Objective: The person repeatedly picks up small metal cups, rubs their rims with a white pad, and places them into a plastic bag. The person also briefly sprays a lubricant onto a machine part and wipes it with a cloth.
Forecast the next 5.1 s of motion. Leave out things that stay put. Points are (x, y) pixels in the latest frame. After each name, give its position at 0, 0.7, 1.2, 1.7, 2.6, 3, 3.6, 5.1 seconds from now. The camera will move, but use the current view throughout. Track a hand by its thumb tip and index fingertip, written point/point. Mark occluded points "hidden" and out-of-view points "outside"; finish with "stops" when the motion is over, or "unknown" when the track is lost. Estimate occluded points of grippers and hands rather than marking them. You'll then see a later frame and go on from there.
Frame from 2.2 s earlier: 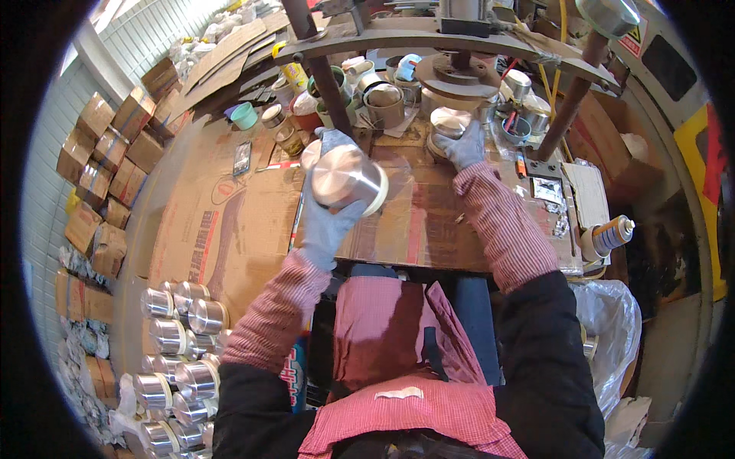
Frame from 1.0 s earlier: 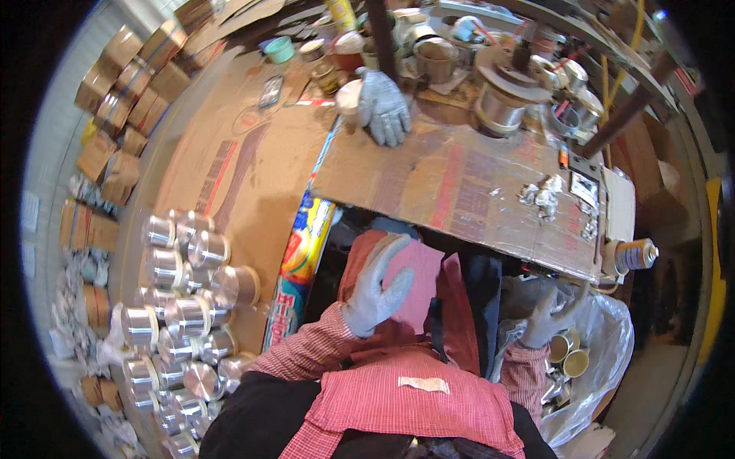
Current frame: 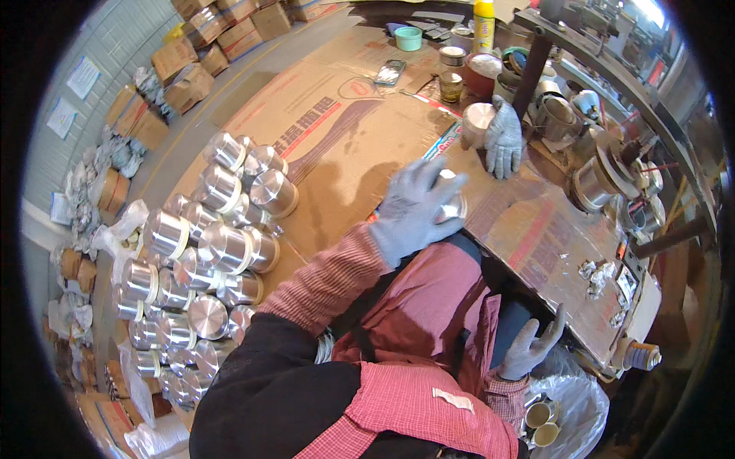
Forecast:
steel cup with cream rim: (594, 184) (594, 184) (594, 184) (602, 293) hidden hidden hidden hidden
steel cup with cream rim: (444, 199) (494, 201) (548, 187) (592, 169) (595, 185) (595, 185) (595, 185) (550, 433)
steel cup with cream rim: (225, 151) (225, 151) (225, 151) (225, 151) (225, 151) (228, 144) (232, 134) (595, 186)
left hand: (452, 221)/(460, 180) (485, 228)/(463, 163) (529, 206)/(513, 136) (590, 189)/(574, 135) (472, 261)/(475, 225) (250, 142)/(225, 114) (242, 135)/(219, 112) (566, 204)/(560, 156)
right hand: (536, 323)/(562, 309) (527, 312)/(549, 296) (581, 191)/(614, 207) (591, 309)/(618, 307) (570, 313)/(602, 307) (558, 249)/(577, 235) (546, 251)/(562, 234) (544, 429)/(550, 451)

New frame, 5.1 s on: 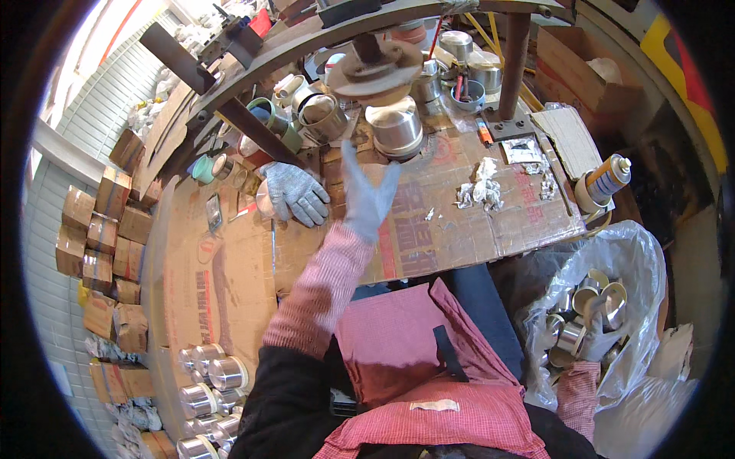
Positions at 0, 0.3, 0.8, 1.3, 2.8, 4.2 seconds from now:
steel cup with cream rim: (395, 126) (395, 126) (395, 126) (395, 126) (605, 308) hidden
steel cup with cream rim: (197, 399) (197, 399) (197, 399) (212, 334) (397, 130) (397, 130)
left hand: (395, 168)/(351, 143) (352, 281)/(316, 249) (274, 319)/(253, 299) (215, 324)/(193, 317) (407, 156)/(361, 132) (195, 338)/(182, 338)
right hand: (598, 312)/(627, 313) (586, 290)/(615, 277) (428, 213)/(447, 176) (428, 225)/(432, 198) (596, 310)/(628, 308) (378, 233)/(378, 202)

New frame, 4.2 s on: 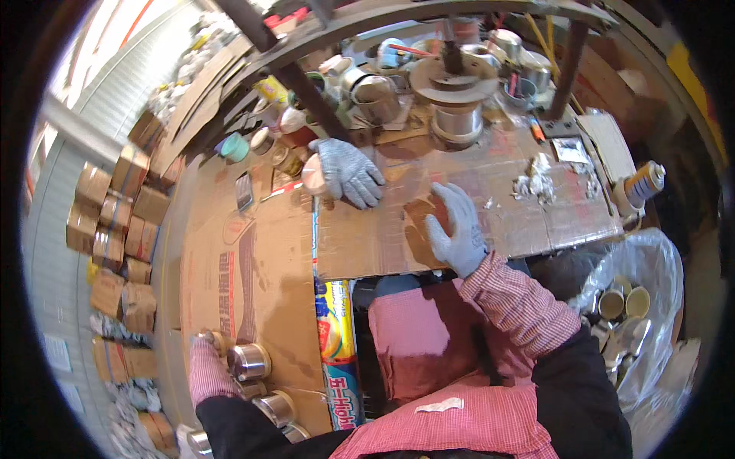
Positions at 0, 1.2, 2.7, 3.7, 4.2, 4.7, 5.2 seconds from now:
steel cup with cream rim: (457, 120) (457, 120) (625, 329) hidden hidden hidden hidden
steel cup with cream rim: (211, 343) (371, 220) (453, 115) stops
left hand: (212, 323)/(197, 322) (376, 241)/(321, 211) (571, 290)/(566, 263) (597, 270)/(593, 240) (317, 331)/(289, 315) (257, 309)/(233, 284) (397, 238)/(394, 192)
right hand: (433, 220)/(437, 189) (456, 181)/(489, 152) (611, 333)/(635, 328) unknown

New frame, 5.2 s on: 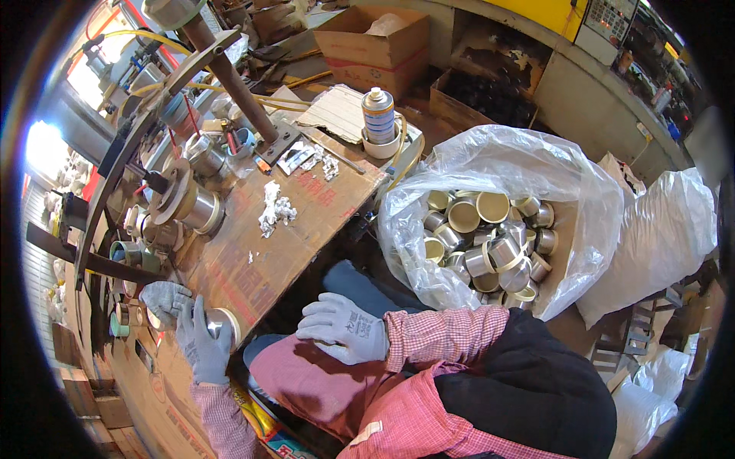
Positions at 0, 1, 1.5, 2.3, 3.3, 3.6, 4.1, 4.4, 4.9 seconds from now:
steel cup with cream rim: (202, 211) (191, 200) (410, 234) hidden hidden hidden hidden hidden hidden
steel cup with cream rim: (218, 330) (171, 269) (197, 210) stops
steel cup with cream rim: hidden hidden hidden hidden (195, 341) (207, 310) (207, 309) (206, 310) (181, 280)
left hand: (220, 326)/(193, 297) (172, 263)/(146, 282) (202, 214)/(181, 213) outside (201, 348)/(175, 327) (214, 308)/(180, 291) (224, 312)/(182, 314) (225, 313)/(185, 313) (202, 281)/(163, 288)
right hand: (320, 343)/(301, 337) (186, 216)/(202, 174) (414, 255)/(423, 216) (388, 252)/(386, 224) (399, 234)/(392, 220) (396, 236)/(387, 220) (328, 274)/(306, 267) (286, 278)/(263, 267) (197, 223)/(210, 171)

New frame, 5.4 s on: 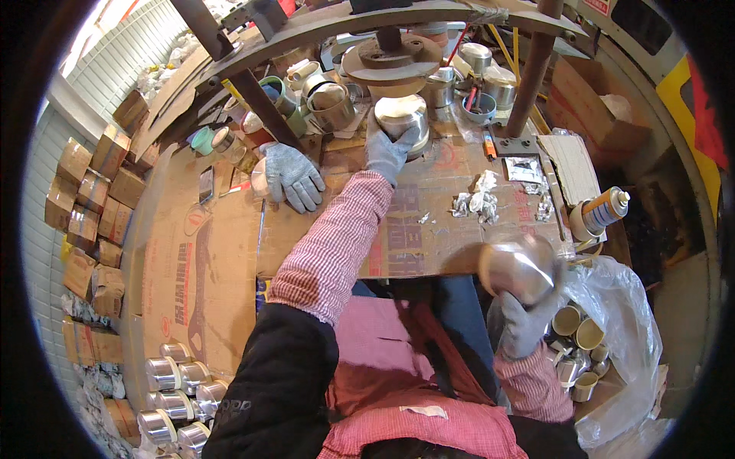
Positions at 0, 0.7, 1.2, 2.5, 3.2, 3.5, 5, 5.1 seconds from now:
steel cup with cream rim: hidden hidden hidden (329, 247) (351, 244) (347, 236) (405, 129) (405, 129)
left hand: (418, 133)/(383, 105) (369, 300)/(352, 264) (240, 353)/(228, 341) (321, 254)/(297, 207) (347, 270)/(306, 208) (342, 263)/(294, 215) (387, 263)/(361, 225) (370, 282)/(349, 247)
right hand: (509, 292)/(552, 259) (520, 307)/(549, 281) (436, 296)/(447, 263) (337, 277)/(338, 250) (370, 274)/(362, 259) (380, 257)/(373, 239) (580, 353)/(606, 348) (564, 334)/(591, 322)

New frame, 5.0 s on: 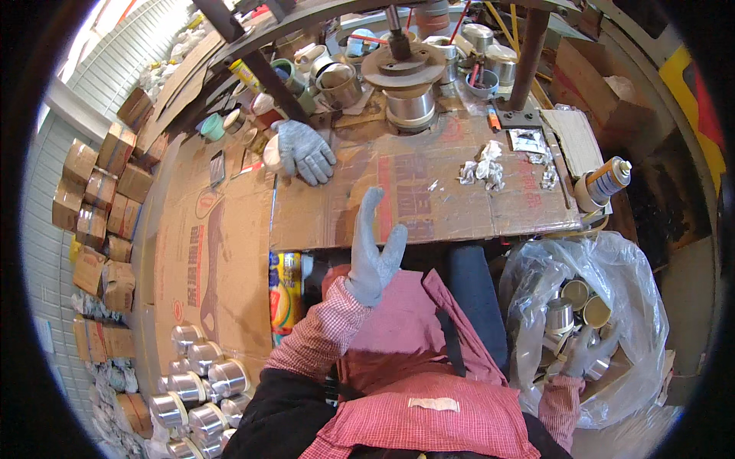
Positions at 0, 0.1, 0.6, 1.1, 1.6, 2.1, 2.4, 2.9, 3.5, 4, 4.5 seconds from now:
steel cup with cream rim: (410, 106) (410, 106) (410, 106) (410, 106) (410, 106) (410, 106) (410, 106) (410, 106) (454, 143) (594, 316) hidden
steel cup with cream rim: hidden hidden hidden (169, 405) (259, 258) (340, 198) (336, 197) (339, 197) (366, 100) (406, 103) (406, 103)
left hand: (398, 229)/(372, 193) (382, 249)/(361, 215) (310, 336)/(291, 318) (165, 398)/(150, 397) (257, 273)/(225, 238) (345, 204)/(304, 167) (344, 204)/(294, 175) (353, 212)/(296, 182) (385, 108)/(333, 91) (401, 159)/(364, 129) (237, 350)/(208, 334)
right hand: (590, 326)/(615, 323) (574, 305)/(599, 293) (460, 256)/(460, 231) (452, 274)/(445, 256) (443, 280)/(440, 267) (444, 284)/(442, 270) (429, 282)/(426, 270) (442, 206)/(447, 183) (445, 158)/(479, 123) (578, 322)/(613, 320) (574, 305)/(600, 296)

